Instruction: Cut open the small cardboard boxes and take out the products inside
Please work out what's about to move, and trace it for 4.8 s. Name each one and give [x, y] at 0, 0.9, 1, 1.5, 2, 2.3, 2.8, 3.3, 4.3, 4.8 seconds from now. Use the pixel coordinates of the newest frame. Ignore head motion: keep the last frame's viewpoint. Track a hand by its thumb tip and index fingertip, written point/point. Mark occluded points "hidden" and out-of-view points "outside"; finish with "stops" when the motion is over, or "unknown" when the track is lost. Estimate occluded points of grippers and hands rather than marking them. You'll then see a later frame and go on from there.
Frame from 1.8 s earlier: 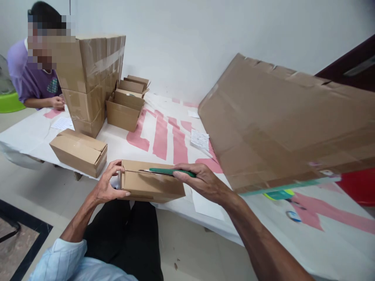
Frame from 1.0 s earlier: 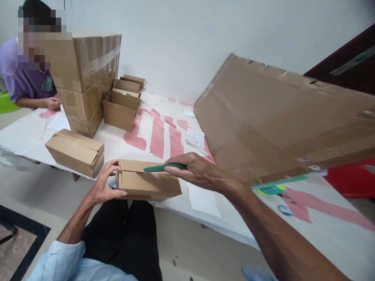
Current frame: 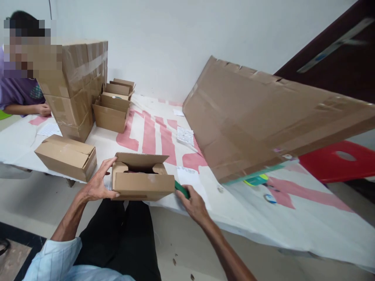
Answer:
small cardboard box: [142, 180] [139, 180] [138, 177] [136, 178] [140, 185] [144, 194] stops
pack of wet wipes: hidden [140, 180] [138, 179] [132, 180] [149, 162] [151, 154] [138, 120] [130, 132] [148, 89] [137, 103]
left hand: [117, 194]/[117, 157] [120, 190]/[116, 151] [120, 190]/[116, 151] [119, 192]/[115, 153] [116, 190]/[117, 152] [123, 175]/[118, 123] [123, 120]/[116, 105] [127, 138]/[119, 129] [130, 101]/[125, 85] [122, 105]/[124, 82]
right hand: [177, 188]/[181, 190] [154, 190]/[154, 194] [147, 184]/[146, 182] [140, 183]/[135, 175] [160, 167]/[148, 146] [158, 158]/[143, 134] [168, 138]/[163, 104] [143, 124]/[142, 129] [176, 97]/[165, 87] [151, 127]/[157, 103]

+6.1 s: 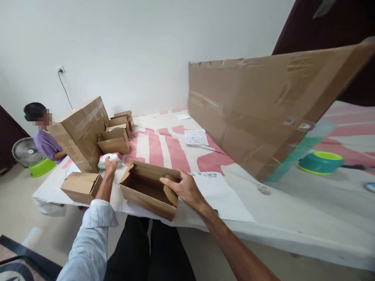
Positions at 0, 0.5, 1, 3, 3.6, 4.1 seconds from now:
small cardboard box: [150, 190] [156, 186] [158, 188] hidden [118, 147] [118, 147]
small cardboard box: [81, 187] [81, 187] [81, 187] [81, 187] [87, 187] [134, 194]
green utility knife: [215, 212] [215, 212] hidden [190, 199] [189, 198] [192, 198]
right hand: [160, 178]/[165, 176] [167, 179]/[173, 177] [171, 181]/[176, 179] [190, 200]/[190, 196] [190, 202]/[191, 198] [191, 202]/[194, 200]

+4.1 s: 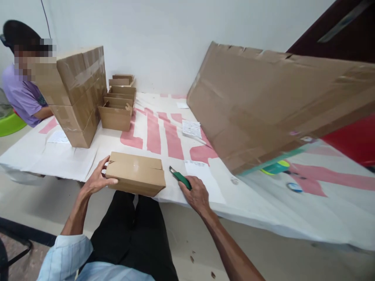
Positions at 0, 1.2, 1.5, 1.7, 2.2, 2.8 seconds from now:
small cardboard box: [135, 173] [146, 172] [143, 174] stops
green utility knife: [181, 179] [178, 194] stops
small white sticker: hidden [134, 166] [141, 164] [143, 165] [144, 165] [140, 166]
left hand: [117, 180]/[110, 156] [140, 196]/[132, 157] [146, 194]/[138, 155] stops
right hand: [180, 182]/[182, 181] [168, 160]/[162, 156] [143, 162]/[142, 166] [144, 161]/[144, 165] [145, 159]/[145, 165] [142, 158]/[140, 166]

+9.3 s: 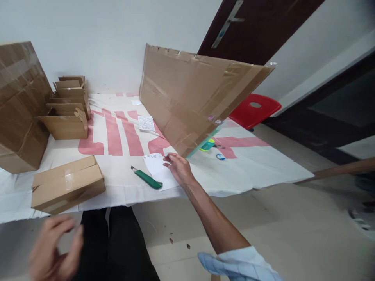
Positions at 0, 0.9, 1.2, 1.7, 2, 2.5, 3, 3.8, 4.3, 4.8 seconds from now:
small white sticker: [166, 158] [141, 189] [140, 189] [141, 193] [140, 194] [141, 195] [142, 196] [155, 188] [169, 160] [163, 156]
right hand: [168, 155]/[165, 156] [147, 194]/[139, 191] [146, 196]/[137, 192] [144, 192]/[145, 197] [141, 194]/[143, 199] [143, 195]/[143, 196] [144, 192]/[144, 199] [157, 182]/[157, 189] [169, 156]/[171, 161] [162, 156]/[165, 158]

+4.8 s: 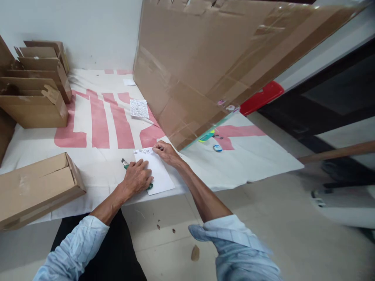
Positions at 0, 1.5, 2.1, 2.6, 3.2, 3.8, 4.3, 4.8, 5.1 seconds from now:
left hand: [152, 177]/[148, 178] [151, 177]/[148, 179] [151, 178]/[148, 179] [147, 180]/[145, 179] stops
right hand: [153, 150]/[155, 152] [152, 151]/[153, 150] [152, 151]/[152, 153] [151, 151]/[150, 153] [144, 156]/[140, 158] [142, 156]/[136, 154] [141, 157]/[138, 160] [156, 153]/[149, 153] [160, 166]/[154, 164]

